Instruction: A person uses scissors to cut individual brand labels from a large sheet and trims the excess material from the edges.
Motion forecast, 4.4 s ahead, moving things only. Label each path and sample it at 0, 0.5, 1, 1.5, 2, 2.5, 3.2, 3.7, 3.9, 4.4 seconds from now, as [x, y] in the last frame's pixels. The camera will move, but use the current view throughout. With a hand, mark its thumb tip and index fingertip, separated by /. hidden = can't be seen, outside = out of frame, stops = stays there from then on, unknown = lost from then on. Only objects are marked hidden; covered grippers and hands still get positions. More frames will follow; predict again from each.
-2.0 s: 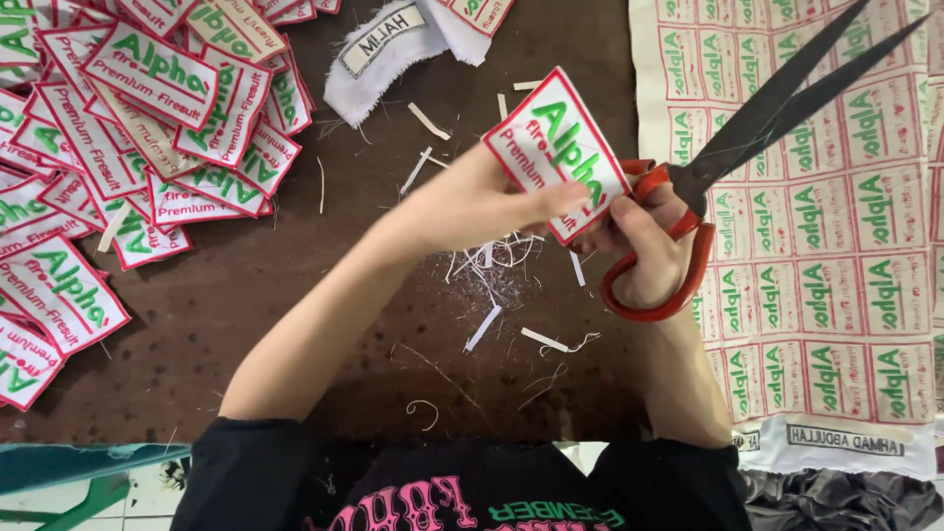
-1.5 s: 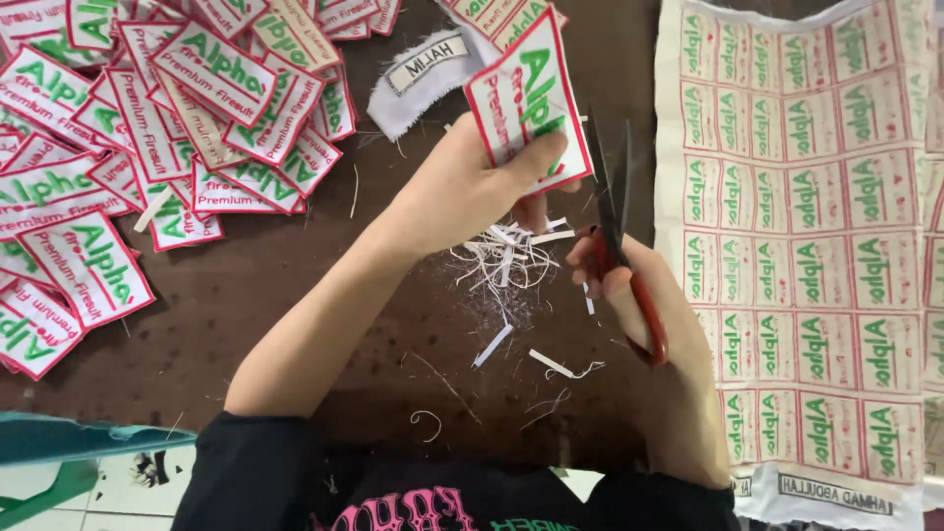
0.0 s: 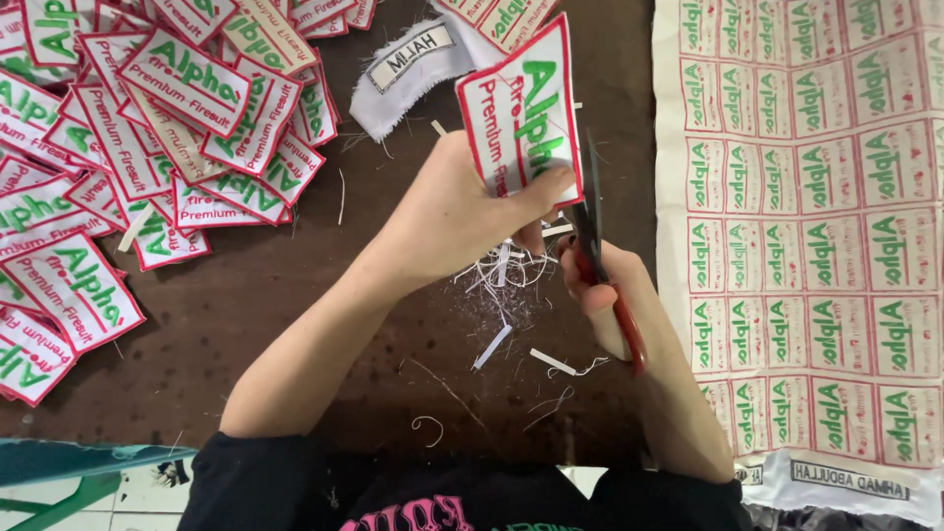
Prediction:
red-handled scissors: [592, 245] [590, 245] [590, 245] [593, 254] [553, 291] [547, 299] [549, 313] stops
single Alpha label: [524, 118] [523, 119] [532, 129] [533, 140] [485, 217] [478, 224] [483, 243] [493, 254] [490, 257] [497, 271]
left hand: [567, 173]/[552, 196] [571, 173]/[550, 201] [574, 186]/[550, 209] [575, 190]/[559, 208] [525, 256]/[527, 250] [515, 263]/[509, 266] [523, 284]/[524, 281] [522, 278]/[527, 268] [511, 272]/[511, 265] [520, 282]/[518, 280]
right hand: [613, 302]/[578, 291] [610, 293]/[582, 297] [610, 295]/[581, 296] [624, 308]/[551, 288] [575, 334]/[532, 334] [561, 339]/[538, 341] [553, 352]/[542, 348] [557, 354]/[542, 348] [551, 352]/[539, 347] [557, 357]/[540, 353]

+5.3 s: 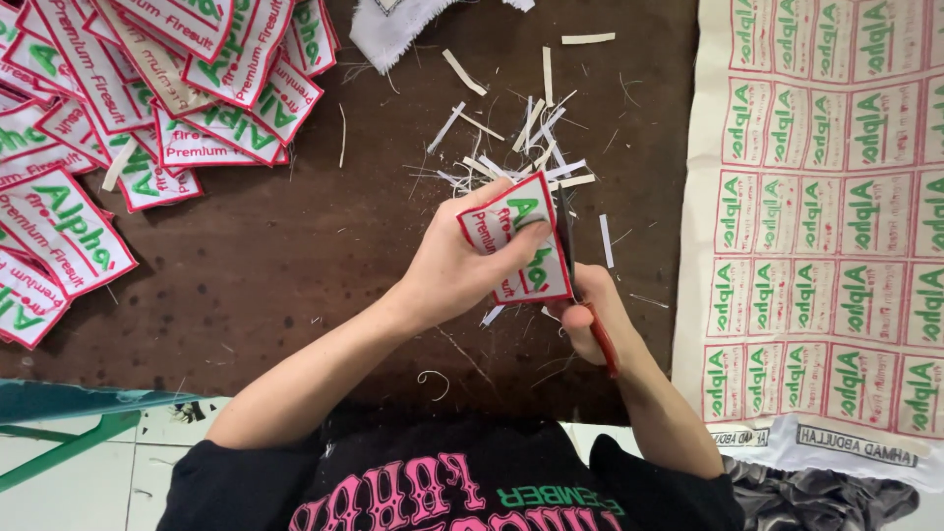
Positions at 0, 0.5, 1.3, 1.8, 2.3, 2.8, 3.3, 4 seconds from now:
red-handled scissors: [572, 273] [571, 275] [569, 291] [568, 290] [565, 287] [559, 280] [559, 273] [567, 292]
single Alpha label: [518, 240] [520, 247] [518, 262] [518, 262] [517, 271] [513, 275] [518, 264] [517, 266]
left hand: [541, 236]/[536, 227] [540, 242]/[538, 235] [543, 254]/[535, 248] [542, 255]/[535, 248] [535, 247]/[529, 242] [547, 248]/[547, 248] [536, 241]/[534, 239] [540, 235]/[530, 241]
right hand: [577, 323]/[554, 316] [575, 323]/[560, 317] [579, 341]/[553, 335] [571, 343]/[540, 333] [573, 343]/[526, 322] [534, 336]/[554, 300] [530, 318]/[550, 247] [581, 349]/[532, 308]

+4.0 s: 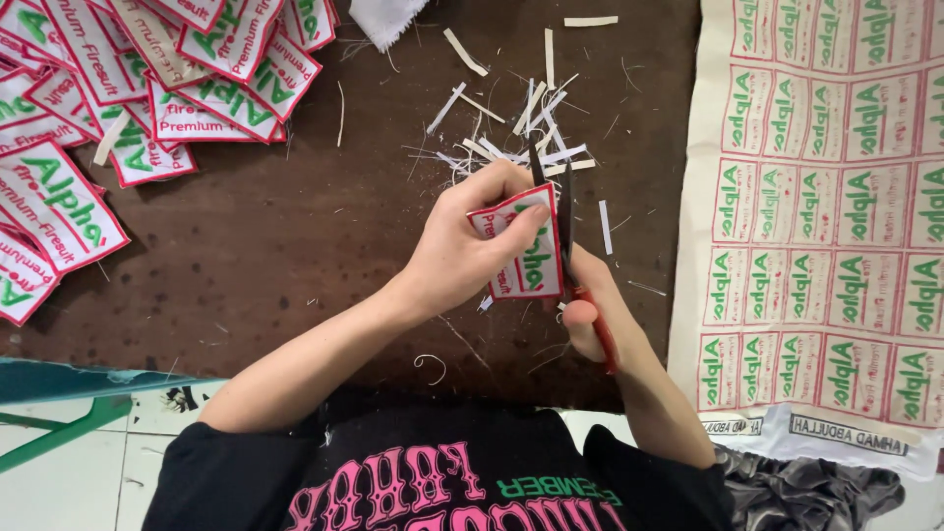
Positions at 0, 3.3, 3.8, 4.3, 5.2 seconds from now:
red-handled scissors: [568, 267] [751, 213] [736, 204] [745, 207] [748, 210]
strip of three Alpha labels: hidden hidden [665, 60] [562, 36] [537, 5]
white fabric piece with name tag: [383, 18] hidden [430, 199] outside [450, 46]
pile of white fabric trimmings: [518, 142] [518, 142] [518, 142] [518, 142] [477, 362]
right hand: [583, 321]/[533, 286] [835, 223]/[699, 182] [790, 205]/[697, 179] [778, 212]/[700, 185] [778, 212]/[707, 186]

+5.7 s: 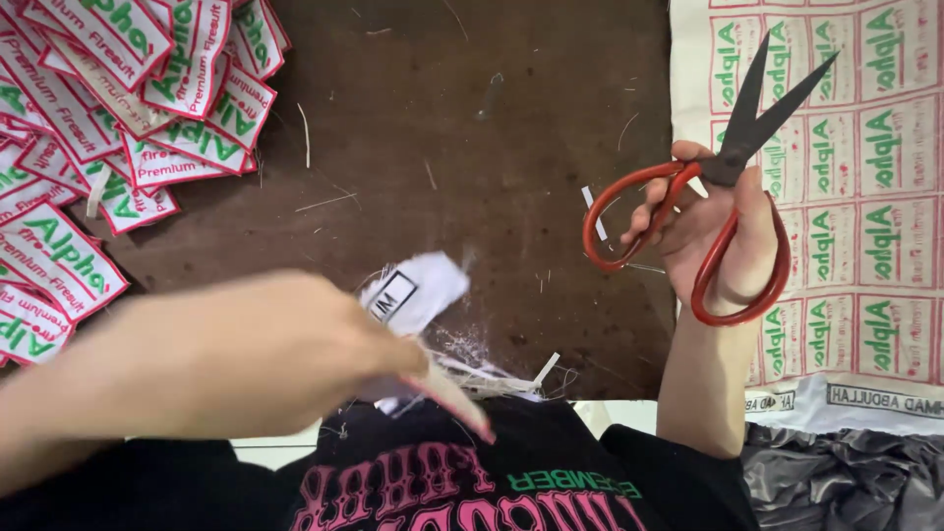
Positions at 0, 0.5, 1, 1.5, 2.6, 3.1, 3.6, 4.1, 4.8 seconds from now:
red-handled scissors: [723, 170] [745, 169] [572, 209] [558, 244] [523, 185] [525, 187] [524, 189] [521, 193] [530, 190]
strip of three Alpha labels: [447, 395] [568, 29] [443, 4] [410, 35] [383, 13] [386, 18] [387, 17] [388, 16] [419, 39]
white fabric piece with name tag: [410, 295] [525, 92] [511, 109] [510, 61] [493, 51] [499, 55] [502, 52] [504, 55] [533, 76]
pile of white fabric trimmings: [479, 376] [448, 373] stops
left hand: [378, 377]/[390, 392] [519, 22]/[495, 44] [456, 58]/[455, 40] [441, 83]/[505, 100] [437, 75]/[480, 56] [445, 86]/[494, 68] [448, 87]/[500, 75] [460, 85]/[496, 64] [490, 114]/[508, 87]
right hand: [752, 170]/[677, 150] [774, 173]/[700, 147] [624, 225]/[525, 215] [593, 263]/[531, 256] [540, 205]/[496, 220] [540, 210]/[501, 214] [551, 214]/[502, 220] [549, 228]/[496, 227] [567, 222]/[503, 225]

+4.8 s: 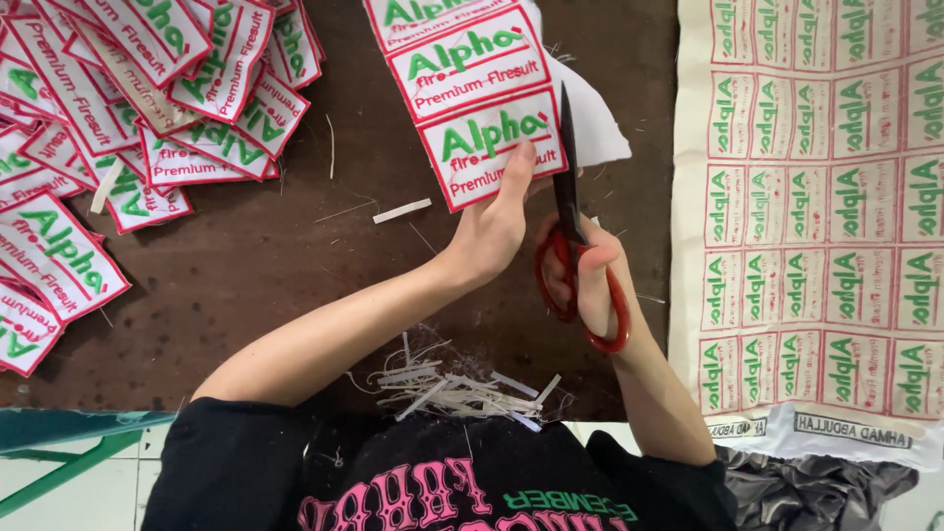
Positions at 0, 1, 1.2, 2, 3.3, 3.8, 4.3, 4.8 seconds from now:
red-handled scissors: [569, 223] [573, 223] [577, 224] [592, 222] [589, 223] [594, 229] stops
strip of three Alpha labels: [469, 71] [481, 102] [480, 105] [515, 94] [489, 71] [501, 85] [510, 96] [522, 113]
white fabric piece with name tag: [590, 121] [623, 131] stops
left hand: [532, 147]/[546, 122] [548, 177]/[554, 156] [552, 183]/[555, 159] [533, 199]/[533, 182] [508, 99]/[502, 78] [520, 116]/[516, 89] [528, 134]/[525, 106] [531, 151]/[538, 122]
right hand: [614, 258]/[532, 251] [602, 256]/[534, 272] [613, 262]/[537, 275] [638, 259]/[560, 268] [624, 287]/[545, 237] [614, 287]/[550, 246] [623, 287]/[546, 249] [636, 281]/[557, 270]

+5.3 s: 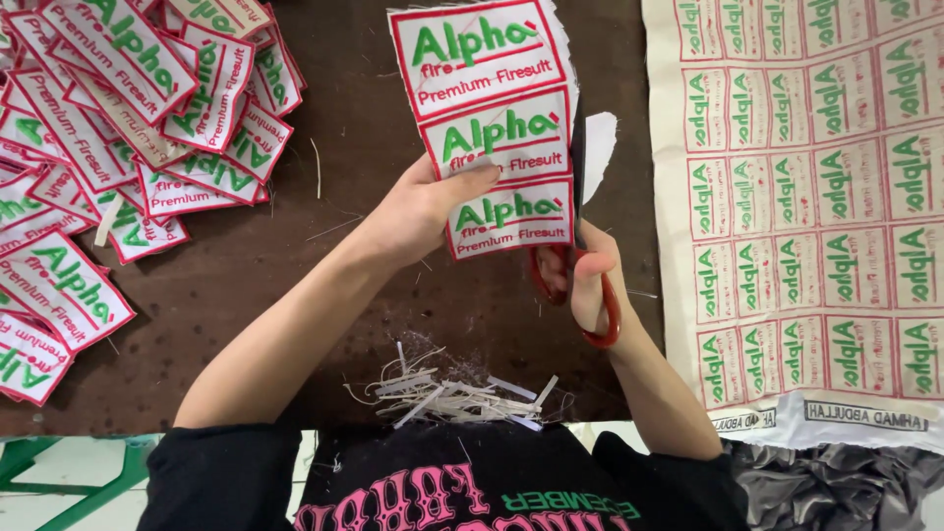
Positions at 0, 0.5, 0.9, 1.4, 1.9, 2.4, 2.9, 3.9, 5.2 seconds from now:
strip of three Alpha labels: [496, 139] [494, 139] [492, 138] [498, 145] [500, 148] [508, 155] [513, 165] [518, 170] [523, 185]
left hand: [504, 171]/[511, 146] [509, 171]/[508, 148] [506, 165]/[507, 143] [510, 169]/[511, 149] [510, 179]/[514, 158] [515, 185]/[522, 166] [520, 196]/[527, 174] [523, 138]/[533, 142] [522, 154]/[535, 174]
right hand: [607, 270]/[549, 269] [578, 253]/[542, 239] [580, 250]/[531, 272] [596, 249]/[541, 281] [606, 261]/[541, 278] [612, 260]/[546, 274] [616, 257]/[553, 279] [607, 259]/[565, 282] [607, 250]/[539, 269]

